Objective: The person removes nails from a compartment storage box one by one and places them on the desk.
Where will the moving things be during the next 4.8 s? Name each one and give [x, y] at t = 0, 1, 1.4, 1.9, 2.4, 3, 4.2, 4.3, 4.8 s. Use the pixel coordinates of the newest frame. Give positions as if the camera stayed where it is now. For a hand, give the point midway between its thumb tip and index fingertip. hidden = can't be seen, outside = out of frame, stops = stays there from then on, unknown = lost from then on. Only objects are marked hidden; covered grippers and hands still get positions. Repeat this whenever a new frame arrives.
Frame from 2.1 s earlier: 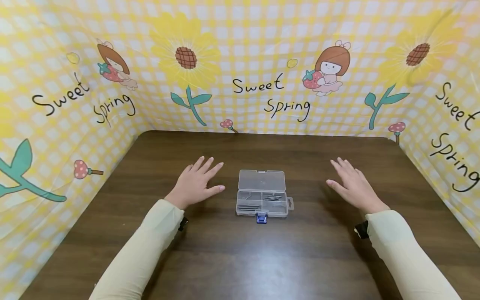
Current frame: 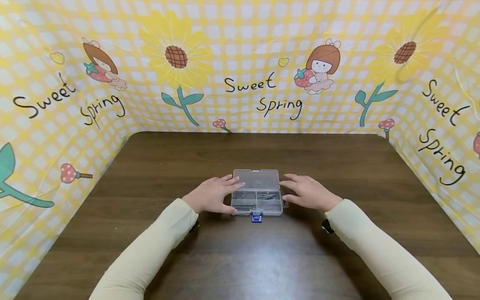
right hand: [274, 190] [266, 193] stops

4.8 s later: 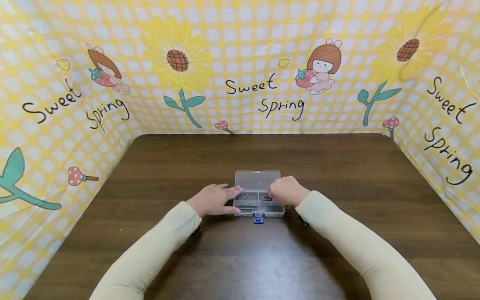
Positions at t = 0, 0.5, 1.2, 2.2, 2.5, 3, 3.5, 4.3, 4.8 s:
thin metal nail: hidden hidden hidden [268, 195] [271, 193] [276, 191] [282, 188] [292, 184] [301, 181]
right hand: [267, 197] [267, 197] [268, 197] [268, 193] [271, 191] [277, 188] [282, 186] [292, 184] [299, 183]

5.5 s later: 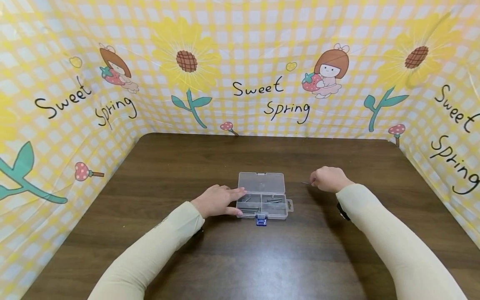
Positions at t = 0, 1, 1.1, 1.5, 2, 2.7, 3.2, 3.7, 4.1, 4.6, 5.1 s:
right hand: [304, 184] [306, 187] [306, 187] [306, 187] [303, 187] [290, 188] [276, 192] [268, 199] stops

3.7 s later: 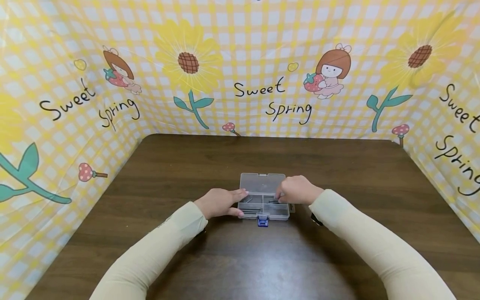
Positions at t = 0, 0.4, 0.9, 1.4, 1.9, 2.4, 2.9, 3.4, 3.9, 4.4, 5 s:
thin metal nail: hidden hidden hidden hidden hidden hidden [272, 199] [275, 195] [283, 191] [288, 190] [298, 184]
right hand: [270, 200] [269, 202] [269, 202] [270, 203] [272, 201] [272, 202] [270, 200] [273, 197] [279, 194] [286, 191] [298, 185]

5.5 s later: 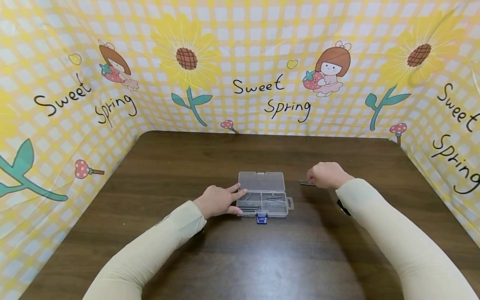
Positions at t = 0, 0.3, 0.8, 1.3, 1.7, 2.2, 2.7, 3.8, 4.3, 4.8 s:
thin metal nail: [304, 181] [311, 181] [316, 183] [316, 187] [313, 189] [310, 190] [307, 189] [308, 188] [307, 188] hidden
right hand: [304, 182] [309, 183] [314, 186] [312, 188] [310, 190] [308, 191] [305, 190] [307, 189] [303, 189] [292, 187]

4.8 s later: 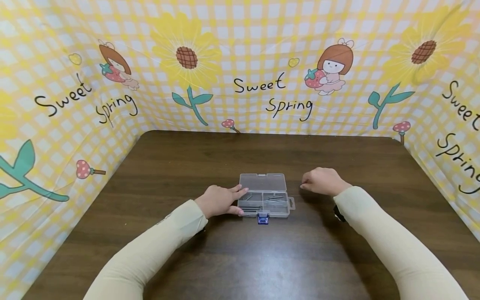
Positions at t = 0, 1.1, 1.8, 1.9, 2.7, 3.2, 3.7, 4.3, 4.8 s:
right hand: [294, 187] [270, 198] [268, 199] [268, 200] [269, 199] [268, 196] [271, 195] [277, 192] [280, 191]

